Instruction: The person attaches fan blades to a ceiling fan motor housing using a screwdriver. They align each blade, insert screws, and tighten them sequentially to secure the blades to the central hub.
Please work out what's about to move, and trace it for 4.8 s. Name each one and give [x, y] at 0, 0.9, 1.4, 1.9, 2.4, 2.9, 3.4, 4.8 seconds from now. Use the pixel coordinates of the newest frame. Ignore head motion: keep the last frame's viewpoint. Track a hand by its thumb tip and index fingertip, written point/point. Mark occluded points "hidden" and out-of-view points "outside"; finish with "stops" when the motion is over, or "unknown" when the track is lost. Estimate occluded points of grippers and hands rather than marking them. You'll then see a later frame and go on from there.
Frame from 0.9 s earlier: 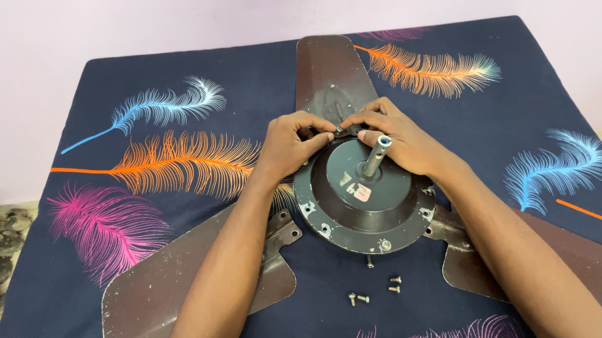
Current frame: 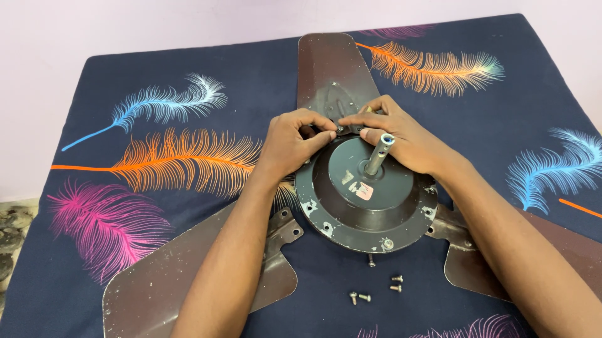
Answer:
left hand: [333, 135]/[332, 127] [333, 135]/[332, 126] [333, 134]/[333, 122] [333, 134]/[333, 125] [333, 133]/[332, 125] [333, 133]/[329, 126] [332, 127]/[330, 121] [365, 283]/[369, 275]

